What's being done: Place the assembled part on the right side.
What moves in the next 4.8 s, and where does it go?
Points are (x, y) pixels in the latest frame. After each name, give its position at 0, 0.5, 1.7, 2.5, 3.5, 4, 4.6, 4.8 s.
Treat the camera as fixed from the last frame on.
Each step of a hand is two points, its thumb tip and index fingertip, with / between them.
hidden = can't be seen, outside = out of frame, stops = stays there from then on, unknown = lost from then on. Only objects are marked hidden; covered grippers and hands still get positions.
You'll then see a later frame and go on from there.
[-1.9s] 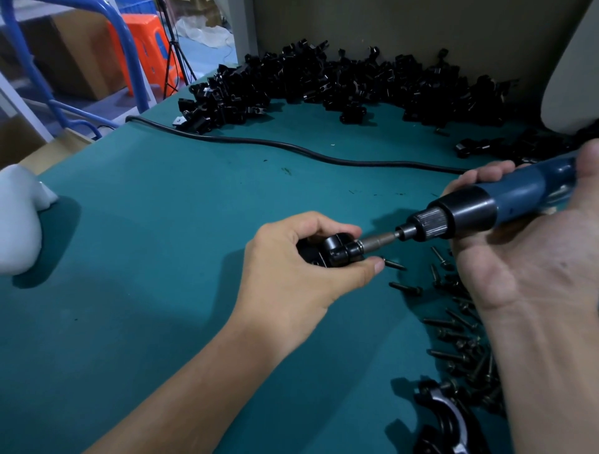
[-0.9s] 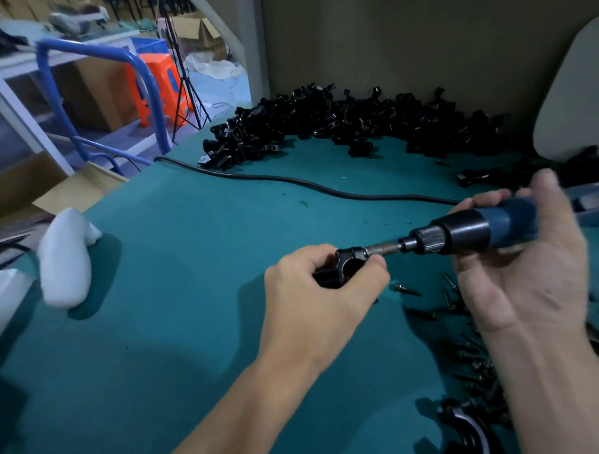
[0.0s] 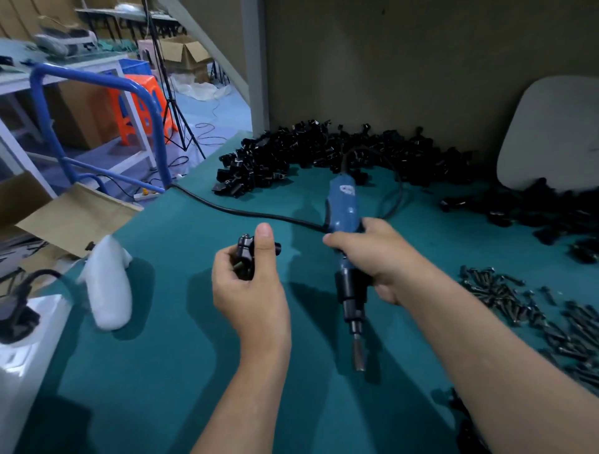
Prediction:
blue electric screwdriver: (346, 239) (315, 243) hidden (307, 246) stops
assembled black clamp: (249, 256) (262, 253) outside hidden hidden hidden hidden hidden
black plastic bracket body: hidden hidden hidden hidden (412, 168) (410, 180) (453, 207) (483, 248)
left hand: (259, 223)/(260, 250) (269, 226)/(278, 261) outside outside (404, 177)/(400, 165) (403, 181)/(401, 174) (441, 199)/(448, 184) (465, 222)/(483, 240)
right hand: (322, 238)/(330, 233) (296, 248)/(319, 250) outside outside (409, 178)/(420, 165) (420, 186)/(414, 174) (468, 203)/(453, 188) (517, 258)/(495, 232)

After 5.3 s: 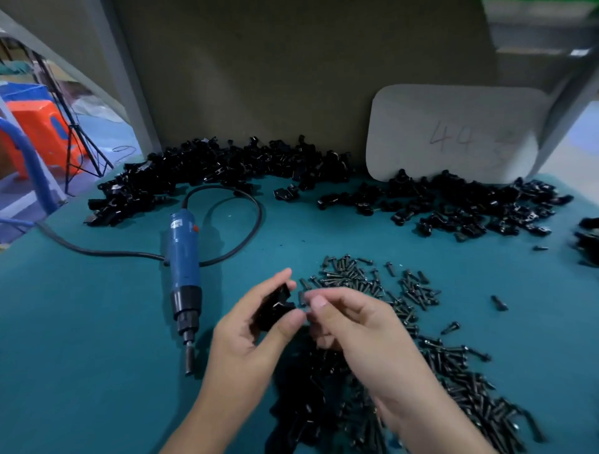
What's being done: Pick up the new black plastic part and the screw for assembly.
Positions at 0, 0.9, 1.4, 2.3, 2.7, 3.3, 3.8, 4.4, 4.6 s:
black plastic bracket body: (274, 309) (272, 305) (265, 300) (278, 308) (276, 311) (277, 316) (275, 311) (278, 306) (276, 311)
black plastic clamp cap: hidden (432, 211) (383, 231) (300, 293) (299, 294) (306, 301) (302, 300) (306, 290) (298, 295)
left hand: (302, 314)/(288, 269) (310, 324)/(294, 285) (289, 306)/(279, 276) (301, 310)/(297, 280) (302, 311)/(296, 282) (313, 319)/(300, 284) (306, 314)/(294, 282) (298, 307)/(294, 276) (297, 309)/(296, 281)
right hand: (314, 297)/(303, 299) (421, 207)/(423, 203) (374, 239)/(375, 228) (312, 311)/(299, 279) (307, 313)/(300, 286) (318, 290)/(302, 299) (312, 293)/(291, 275) (304, 313)/(304, 268) (302, 317)/(300, 283)

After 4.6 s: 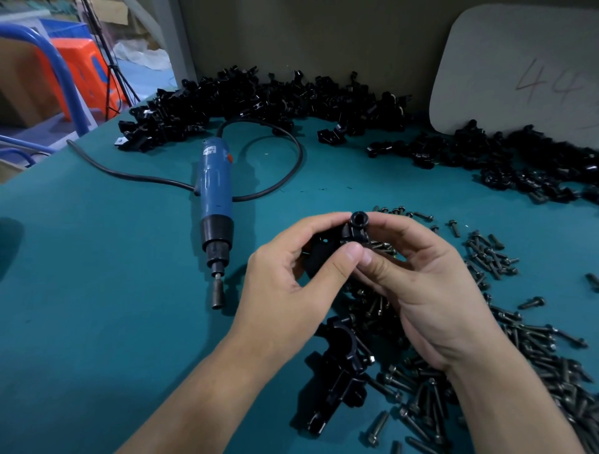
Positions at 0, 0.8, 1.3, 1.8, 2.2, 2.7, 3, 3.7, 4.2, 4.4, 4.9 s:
black plastic clamp cap: (357, 230) (353, 231) (351, 236) (348, 239) (341, 233) (338, 229) (340, 230) (347, 235) (343, 233) stops
dark metal screw: hidden hidden hidden hidden hidden hidden (413, 305) (376, 224) (356, 233) (360, 233) (353, 234)
left hand: (351, 250)/(352, 217) (356, 253)/(352, 219) (355, 255)/(351, 222) (363, 258)/(352, 222) (354, 249)/(346, 222) (356, 247)/(341, 216) (362, 244)/(342, 214) (362, 253)/(350, 221) (357, 252)/(346, 223) (357, 252)/(344, 222) (355, 252)/(340, 220)
right hand: (361, 257)/(359, 217) (356, 258)/(353, 216) (348, 265)/(346, 225) (349, 269)/(351, 235) (338, 280)/(341, 226) (395, 331)/(392, 285) (399, 309)/(405, 290) (393, 227)/(371, 204) (367, 239)/(356, 225) (368, 235)/(359, 224) (353, 232)/(352, 238)

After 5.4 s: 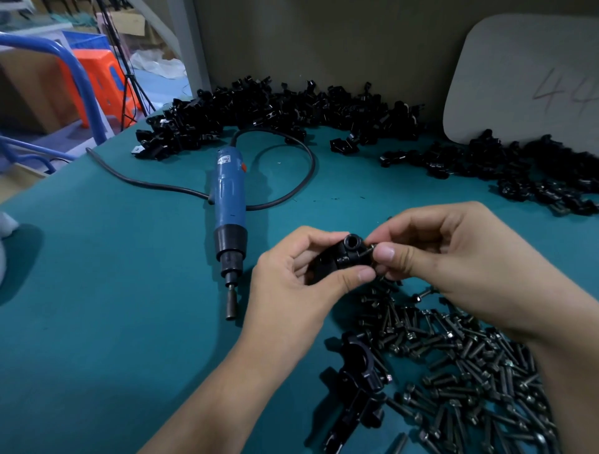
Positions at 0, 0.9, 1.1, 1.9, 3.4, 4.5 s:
left hand: (375, 274)/(353, 241) (380, 270)/(362, 244) (378, 275)/(363, 253) (376, 272)/(359, 251) (370, 267)/(353, 245) (373, 276)/(357, 251)
right hand: (372, 251)/(366, 252) (371, 254)/(373, 256) (373, 256)/(377, 262) (371, 248)/(374, 258) (368, 250)/(372, 247) (368, 249)/(372, 257)

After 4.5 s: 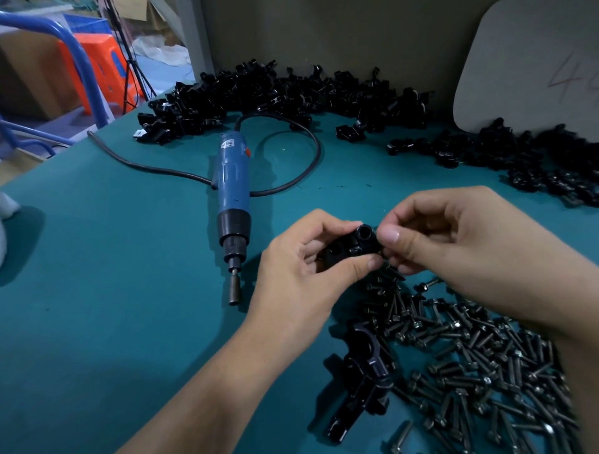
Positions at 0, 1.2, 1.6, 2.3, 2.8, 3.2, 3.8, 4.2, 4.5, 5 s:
black plastic bracket body: (339, 250) (337, 243) (341, 246) (358, 257) (373, 277) (374, 282) stops
black plastic clamp cap: (366, 241) (357, 231) (361, 234) (381, 249) (404, 273) (408, 280) stops
dark metal screw: hidden hidden (428, 310) (447, 288) (419, 282) (424, 291) (428, 287) (424, 290) (425, 292) (422, 287)
left hand: (380, 263)/(365, 236) (375, 250)/(357, 234) (381, 255)/(360, 237) (397, 270)/(380, 245) (411, 297)/(402, 266) (414, 304)/(407, 270) stops
right hand: (376, 234)/(381, 243) (459, 337)/(446, 298) (424, 319)/(427, 312) (448, 295)/(438, 292) (433, 290)/(431, 273) (437, 294)/(430, 279) (432, 293)/(430, 272) (429, 303)/(430, 283) (430, 290)/(426, 299) (430, 293)/(425, 289)

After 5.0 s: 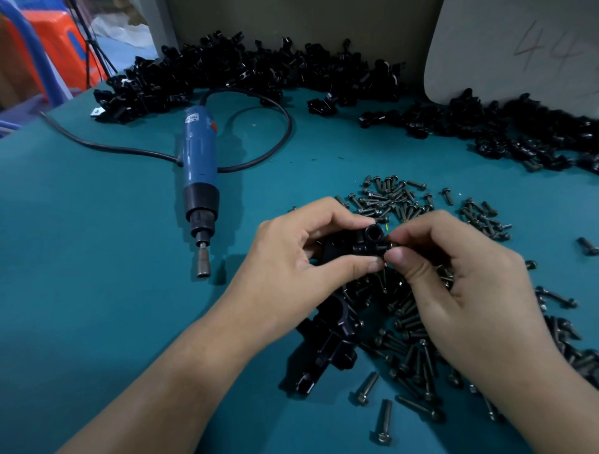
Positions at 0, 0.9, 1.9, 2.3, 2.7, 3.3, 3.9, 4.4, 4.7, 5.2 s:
black plastic bracket body: (341, 245) (344, 244) (329, 210) (304, 215) (315, 225) (329, 235) (323, 237) stops
black plastic clamp cap: (373, 241) (376, 240) (342, 191) (323, 190) (334, 198) (352, 208) (347, 212) (346, 209) stops
dark metal screw: (385, 246) (389, 245) (325, 192) (302, 173) (314, 181) (336, 189) (332, 193) stops
dark metal screw: hidden hidden hidden hidden (401, 379) (416, 254) (375, 208) (365, 209) (363, 212) (364, 218)
left hand: (378, 261)/(369, 230) (382, 256)/(373, 228) (350, 206)/(336, 198) (307, 180)/(338, 191) (325, 193)/(344, 195) (336, 203)/(367, 211) (337, 207)/(366, 217) (337, 207)/(368, 216) (339, 211)/(368, 212) (339, 211)/(364, 211)
right hand: (393, 251)/(388, 248) (397, 231)/(392, 270) (467, 196)/(436, 232) (412, 397)/(381, 329) (407, 417)/(383, 376) (440, 253)/(417, 250) (391, 193)/(370, 179) (371, 199)/(362, 189) (366, 212)/(354, 199) (365, 216)/(358, 210)

